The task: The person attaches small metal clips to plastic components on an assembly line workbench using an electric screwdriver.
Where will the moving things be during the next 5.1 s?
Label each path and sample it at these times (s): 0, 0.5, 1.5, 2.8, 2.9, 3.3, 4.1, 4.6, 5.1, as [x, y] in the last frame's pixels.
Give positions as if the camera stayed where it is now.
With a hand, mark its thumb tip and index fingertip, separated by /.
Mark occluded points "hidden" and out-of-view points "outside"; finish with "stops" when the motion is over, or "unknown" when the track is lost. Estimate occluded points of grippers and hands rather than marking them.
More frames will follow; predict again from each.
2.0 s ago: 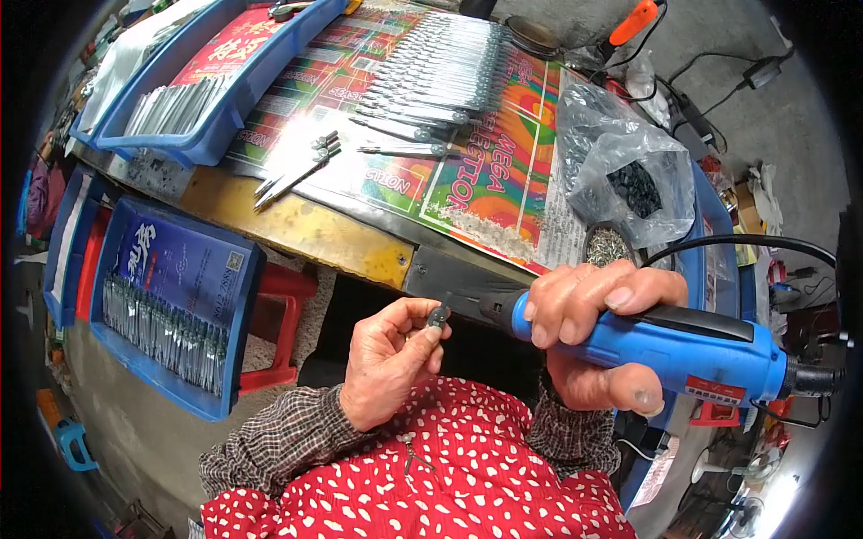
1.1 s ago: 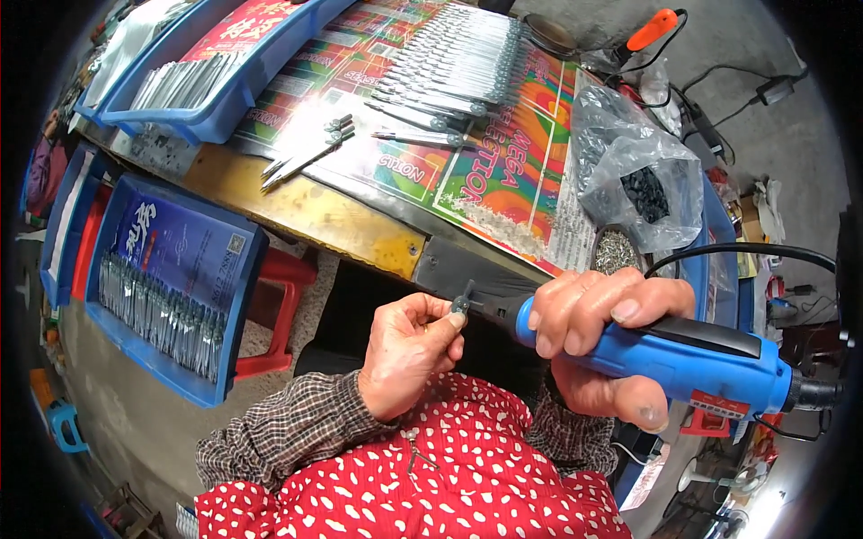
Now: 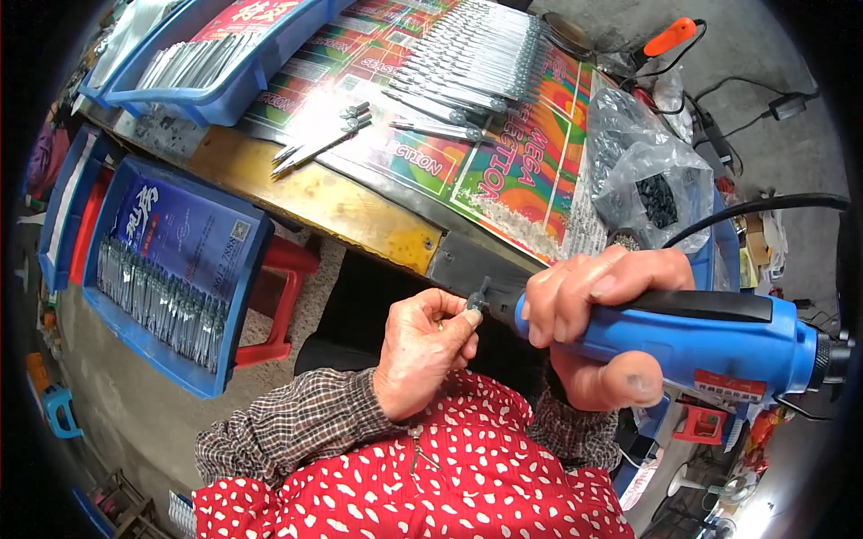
blue electric screwdriver: [674, 340] [674, 347] [667, 343] [703, 337] [705, 333] [703, 325] [710, 313] [697, 281] [700, 282]
metal drawing compass with dark plastic head: [469, 311] [471, 311] [471, 313] [334, 172] [330, 156] [331, 132] [343, 143] stops
metal drawing compass with dark plastic head: [442, 131] [442, 131] [442, 131] [442, 131] [442, 131] [442, 131] [512, 137] [580, 147] [586, 203]
left hand: [476, 312]/[474, 319] [477, 310]/[474, 318] [475, 310]/[473, 320] [347, 181]/[345, 164] [338, 162]/[338, 145] [331, 134]/[344, 120] [462, 162]/[454, 144] [493, 172]/[498, 151] [511, 224]/[533, 203]
right hand: [652, 427]/[618, 281] [638, 452]/[609, 294] [606, 451]/[599, 283] [658, 397]/[665, 280] [661, 390]/[667, 276] [666, 372]/[664, 274] [672, 319]/[680, 263] [670, 259]/[682, 234] [681, 264]/[690, 234]

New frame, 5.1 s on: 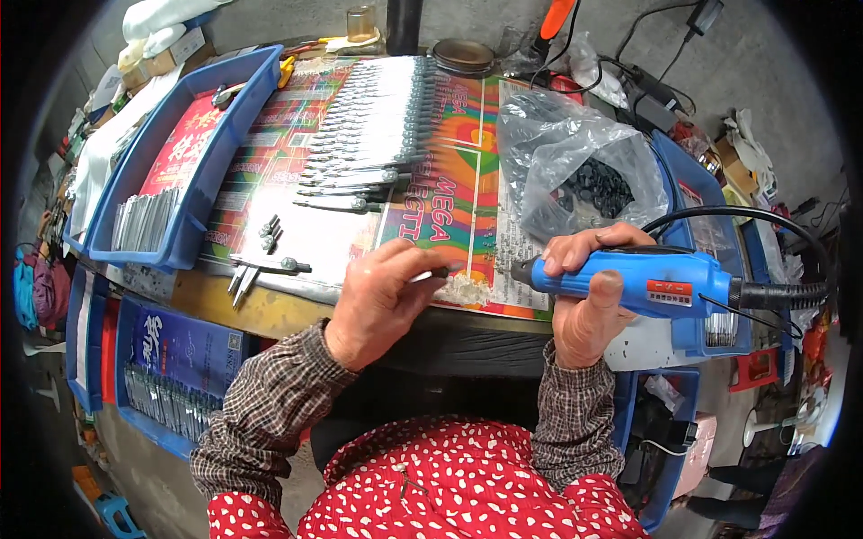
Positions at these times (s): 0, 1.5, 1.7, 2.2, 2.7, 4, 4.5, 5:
blue electric screwdriver: [634, 280] [652, 304] [656, 303] [638, 297] [650, 309] [656, 323] stops
metal drawing compass with dark plastic head: [421, 276] [456, 288] [456, 288] [450, 296] [430, 312] [428, 321] stops
left hand: [431, 284]/[441, 259] [466, 295]/[477, 284] [464, 297]/[475, 286] [463, 305]/[474, 293] [444, 328]/[463, 313] [442, 334]/[457, 323] [446, 332]/[449, 322] [448, 325]/[464, 304]
right hand: [594, 275]/[612, 227] [617, 327]/[619, 253] [650, 323]/[619, 252] [596, 304]/[594, 267] [641, 329]/[626, 258] [667, 357]/[641, 273] [703, 377]/[651, 277] [695, 370]/[641, 274]

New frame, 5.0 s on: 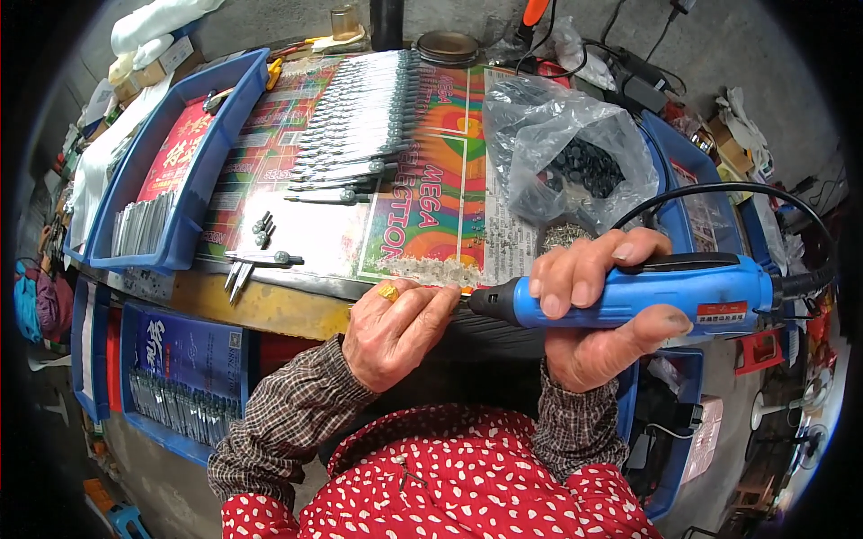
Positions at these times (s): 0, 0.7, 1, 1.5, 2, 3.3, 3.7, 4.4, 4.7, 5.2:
right hand: [689, 341]/[626, 245] [698, 340]/[641, 246] [695, 341]/[637, 248] [686, 342]/[627, 248] [693, 329]/[630, 243] [668, 324]/[615, 244] [666, 322]/[610, 243] stops

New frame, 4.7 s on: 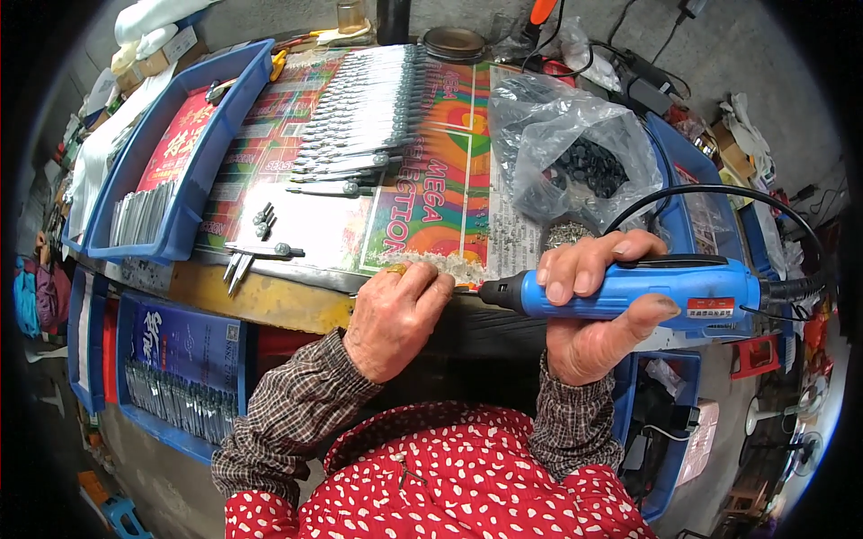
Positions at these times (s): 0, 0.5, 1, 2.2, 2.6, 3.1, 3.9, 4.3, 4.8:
blue electric screwdriver: [641, 290] [644, 287] [652, 296] [648, 298] [648, 296] [648, 295] [644, 325] [619, 338] [588, 366]
metal drawing compass with dark plastic head: [418, 290] [419, 293] [421, 294] [419, 292] [419, 291] [420, 291] [410, 322] [398, 352] [392, 362]
left hand: [432, 302]/[446, 281] [436, 302]/[440, 287] [433, 303]/[442, 281] [432, 300]/[444, 283] [432, 299]/[442, 282] [432, 304]/[444, 282] [414, 330]/[422, 309] [401, 356]/[404, 339] [396, 364]/[405, 351]
right hand: [676, 320]/[624, 244] [673, 317]/[625, 242] [691, 329]/[631, 250] [685, 325]/[630, 253] [683, 322]/[627, 250] [683, 324]/[626, 249] [677, 367]/[634, 269] [644, 392]/[605, 281] [607, 437]/[564, 312]

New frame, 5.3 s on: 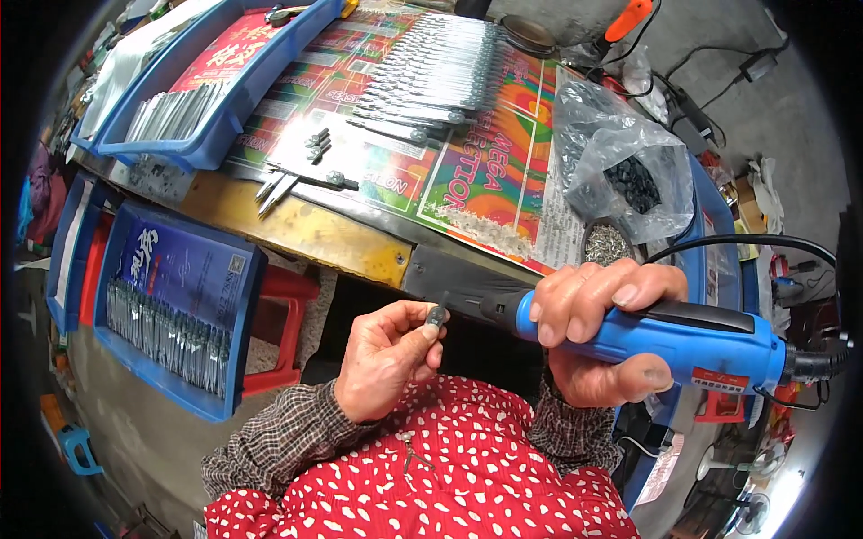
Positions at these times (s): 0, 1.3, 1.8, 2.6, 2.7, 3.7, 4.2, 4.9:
blue electric screwdriver: [658, 340] [633, 338] [620, 324] [614, 341] [609, 340] [630, 353] [655, 328] [647, 315]
metal drawing compass with dark plastic head: [431, 325] [448, 317] [451, 318] [451, 318] [451, 318] [449, 315] [400, 308] [312, 191]
left hand: [435, 327]/[443, 321] [451, 318]/[451, 325] [454, 318]/[454, 326] [456, 317]/[454, 324] [455, 317]/[454, 324] [454, 316]/[452, 323] [413, 312]/[418, 295] [316, 184]/[327, 162]
right hand: [643, 404]/[640, 289] [641, 418]/[600, 298] [550, 423]/[539, 287] [559, 438]/[533, 287] [558, 436]/[532, 285] [576, 439]/[547, 298] [600, 398]/[601, 278] [619, 343]/[595, 268]

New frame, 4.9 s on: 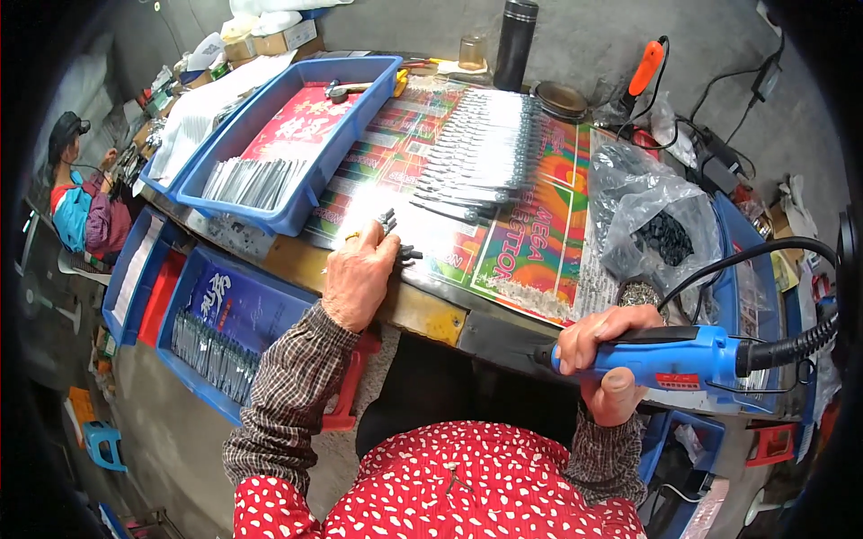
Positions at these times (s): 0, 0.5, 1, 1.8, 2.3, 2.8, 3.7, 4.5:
blue electric screwdriver: [650, 358] [638, 345] [532, 338] [537, 345] [542, 344] [541, 339] stops
metal drawing compass with dark plastic head: [382, 260] [421, 285] [470, 328] [472, 340] [474, 342] [475, 337] [474, 340] [468, 358]
left hand: [385, 255]/[394, 235] [427, 290]/[424, 280] [471, 327]/[479, 315] [471, 352]/[473, 327] [474, 354]/[475, 329] [472, 351]/[475, 327] [473, 351]/[474, 328] [466, 376]/[480, 361]
right hand: [621, 381]/[610, 323] [559, 355]/[585, 323] [476, 367]/[484, 338] [486, 368]/[495, 361] [488, 374]/[498, 364] stops

